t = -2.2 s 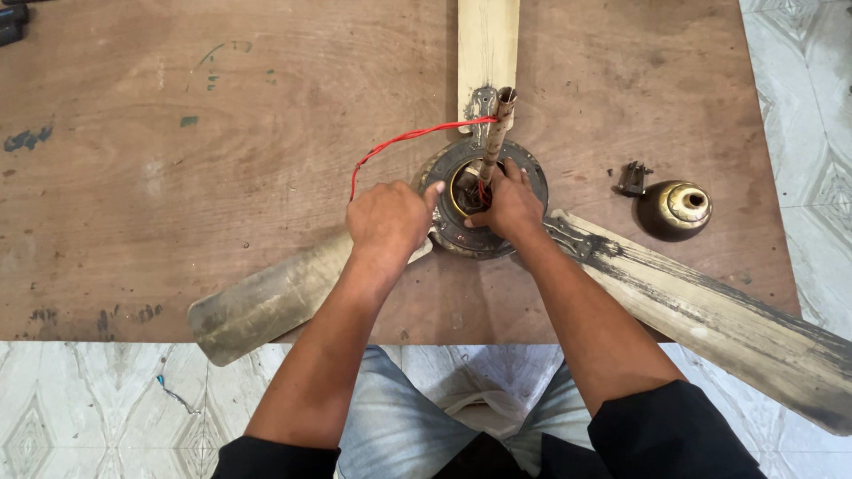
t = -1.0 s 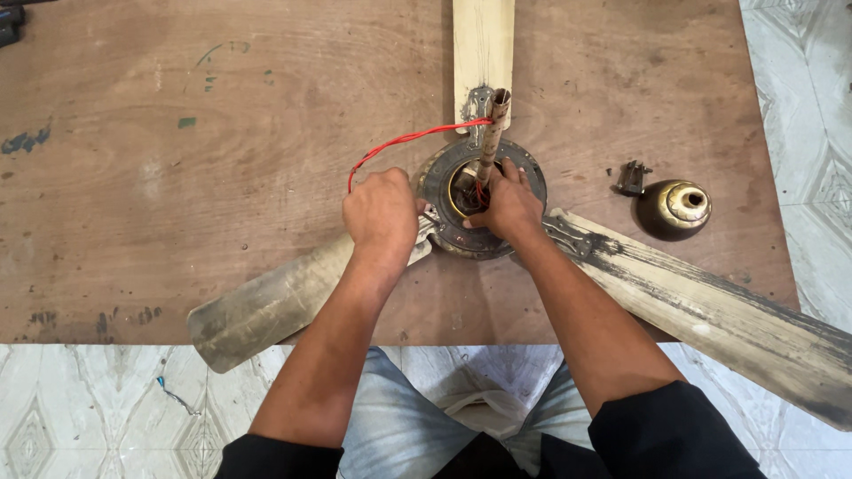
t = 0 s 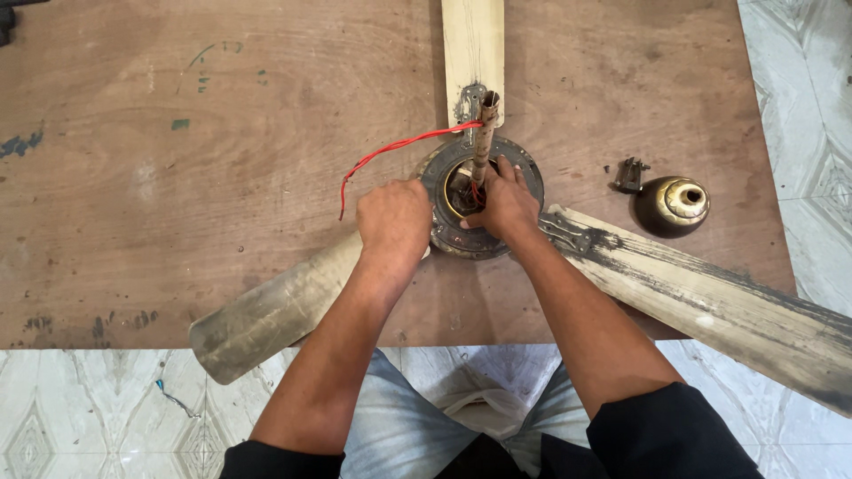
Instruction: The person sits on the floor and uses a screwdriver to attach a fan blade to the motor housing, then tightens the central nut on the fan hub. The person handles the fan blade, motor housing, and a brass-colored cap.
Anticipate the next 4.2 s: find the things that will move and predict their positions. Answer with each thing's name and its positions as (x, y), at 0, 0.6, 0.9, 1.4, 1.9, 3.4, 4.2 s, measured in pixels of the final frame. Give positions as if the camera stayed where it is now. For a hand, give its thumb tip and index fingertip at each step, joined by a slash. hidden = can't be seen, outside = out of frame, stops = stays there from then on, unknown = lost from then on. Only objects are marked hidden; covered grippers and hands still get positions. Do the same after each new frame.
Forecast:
left hand: (421, 203)/(409, 205) (432, 206)/(399, 207) (409, 208)/(403, 213) (413, 219)/(404, 210) (436, 187)/(416, 194) (436, 185)/(447, 192) (433, 186)/(432, 190)

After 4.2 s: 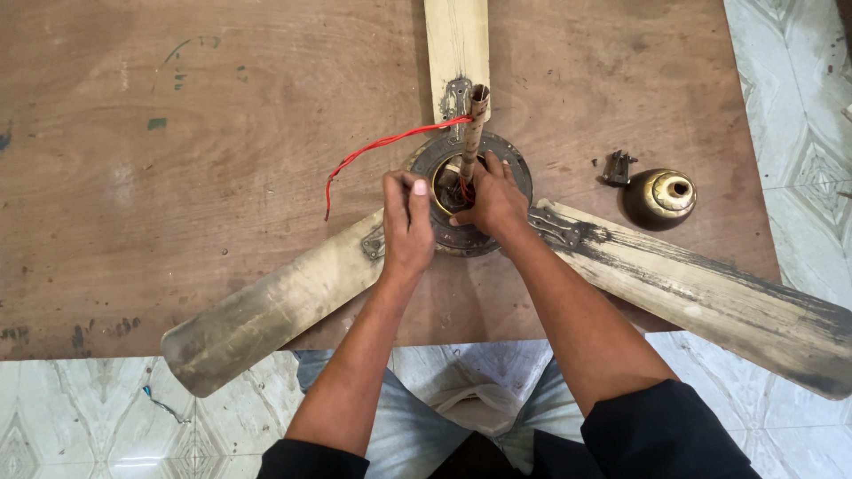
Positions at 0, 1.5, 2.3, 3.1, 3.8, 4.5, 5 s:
left hand: (422, 182)/(420, 187) (417, 185)/(411, 187) (411, 186)/(420, 196) (423, 188)/(419, 184) (425, 182)/(431, 213) (427, 180)/(415, 186) (424, 186)/(423, 184)

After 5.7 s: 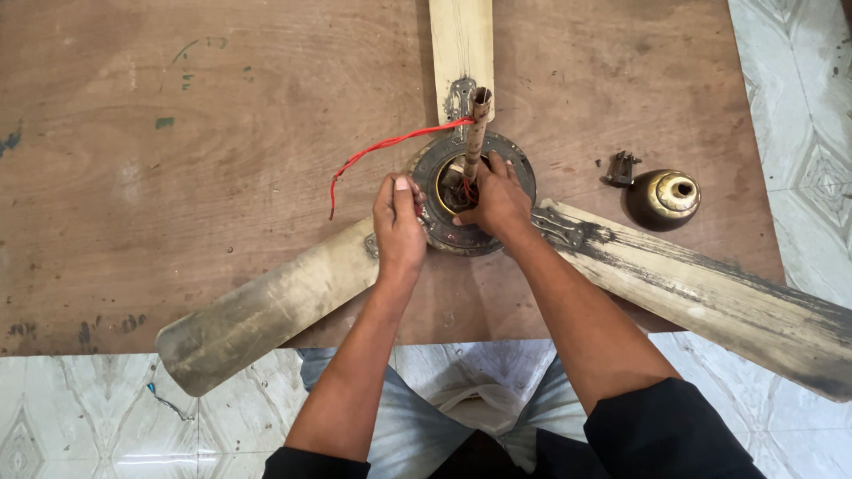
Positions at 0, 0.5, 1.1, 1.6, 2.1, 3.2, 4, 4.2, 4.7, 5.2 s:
red-handled screwdriver: (418, 202) (416, 211) hidden hidden hidden (420, 272) (454, 289) (450, 290) (481, 301) (498, 312)
three-blade ceiling fan: (470, 192) (472, 193) (471, 192) (473, 193) (474, 190) (493, 215) (475, 204) stops
small dark screw: (598, 162) (598, 162) (598, 162) (598, 162) (598, 162) (598, 162) (598, 162) (598, 162) (598, 162) (564, 218)
left hand: (403, 177)/(417, 194) (402, 181)/(418, 211) (403, 178)/(418, 206) (402, 176)/(419, 211) (403, 179)/(422, 210) (422, 300)/(415, 288) (475, 346)/(478, 336) (471, 342)/(477, 327) (507, 330)/(510, 313) (498, 324)/(499, 305)
right hand: (459, 229)/(471, 162) (459, 228)/(472, 160) (460, 229)/(472, 161) (460, 228)/(473, 160) (463, 226)/(474, 162) (495, 246)/(524, 170) (509, 265)/(538, 235) (499, 297)/(526, 264) (593, 191)/(600, 179) (618, 174)/(620, 178)

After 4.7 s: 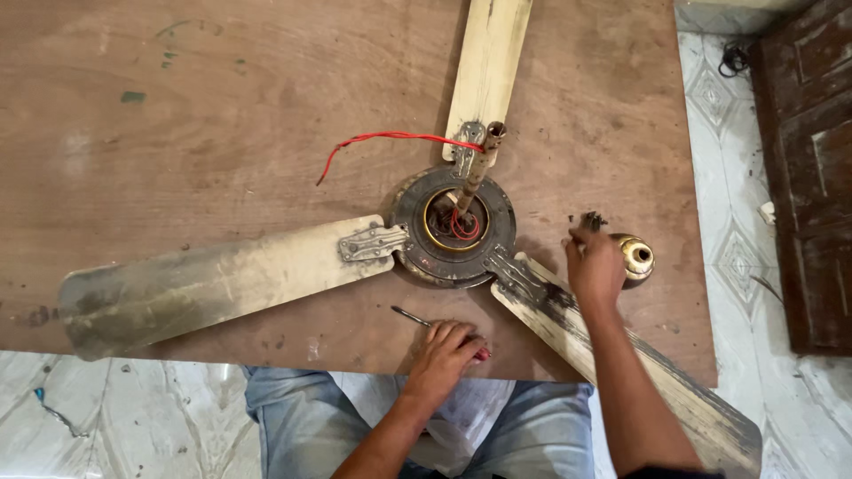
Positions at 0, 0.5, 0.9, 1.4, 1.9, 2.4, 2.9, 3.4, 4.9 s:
red-handled screwdriver: (442, 333) (457, 346) (469, 349) (465, 339) stops
small dark screw: (570, 218) (540, 261) (512, 302) (468, 365) (425, 285) (390, 217) (403, 230) (411, 232) hidden
left hand: (476, 363)/(481, 345) (465, 356)/(470, 337) (462, 369)/(458, 341) (465, 389)/(460, 358) (431, 335)/(427, 324) (391, 217)/(390, 209) (406, 229)/(405, 220) (408, 235)/(408, 225) (411, 231)/(412, 221)
right hand: (567, 242)/(573, 232) (581, 232)/(582, 235) (574, 242)/(580, 235) (476, 359)/(473, 347) (471, 333)/(468, 310) (448, 264)/(484, 193) (450, 260)/(484, 207) (450, 261)/(489, 196) (449, 260)/(484, 199)

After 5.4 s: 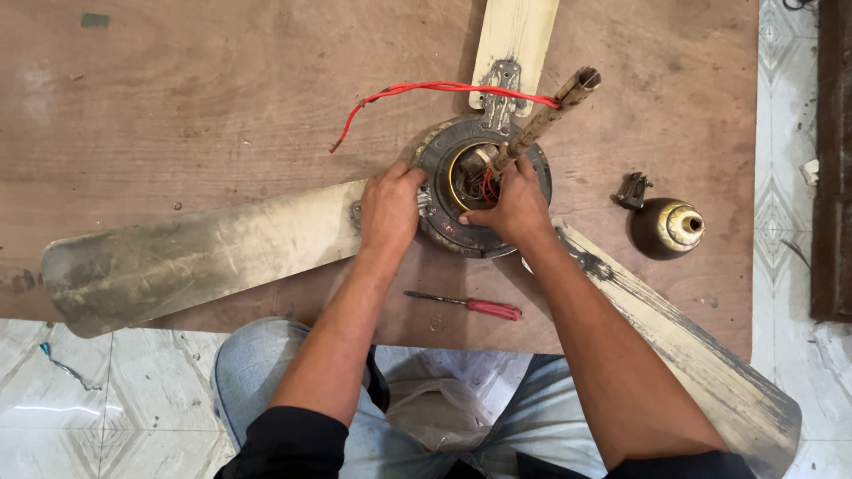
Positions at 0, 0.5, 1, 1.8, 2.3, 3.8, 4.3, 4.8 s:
red-handled screwdriver: (467, 303) (450, 294) (496, 270) (415, 133) (413, 138) (417, 141) (425, 145) (426, 146)
left hand: (413, 184)/(424, 173) (500, 331)/(506, 314) (486, 291)/(494, 283) (410, 151)/(401, 103) (409, 156)/(400, 122) (413, 157)/(410, 122) (420, 163)/(421, 126) (418, 164)/(420, 127)

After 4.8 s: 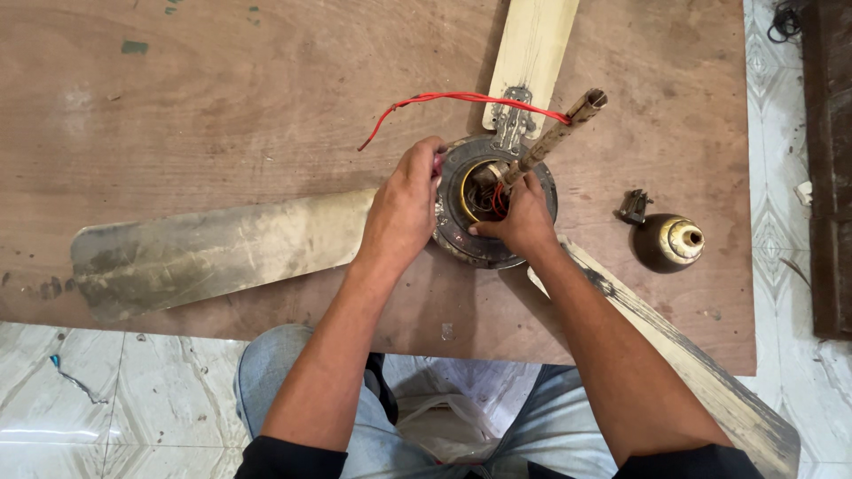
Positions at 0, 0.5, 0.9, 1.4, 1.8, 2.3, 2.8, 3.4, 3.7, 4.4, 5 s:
red-handled screwdriver: (437, 166) (436, 166) (436, 168) (434, 168) (437, 173) (443, 172) (439, 165) (444, 165) (449, 167) (467, 165) hidden
left hand: (435, 178)/(438, 145) (433, 178)/(436, 146) (434, 179)/(436, 151) (432, 186)/(435, 156) (435, 192)/(439, 161) (452, 186)/(443, 158) (446, 177)/(439, 149) (447, 180)/(443, 154) (450, 181)/(447, 154) (466, 176)/(477, 143) (460, 170)/(464, 142)

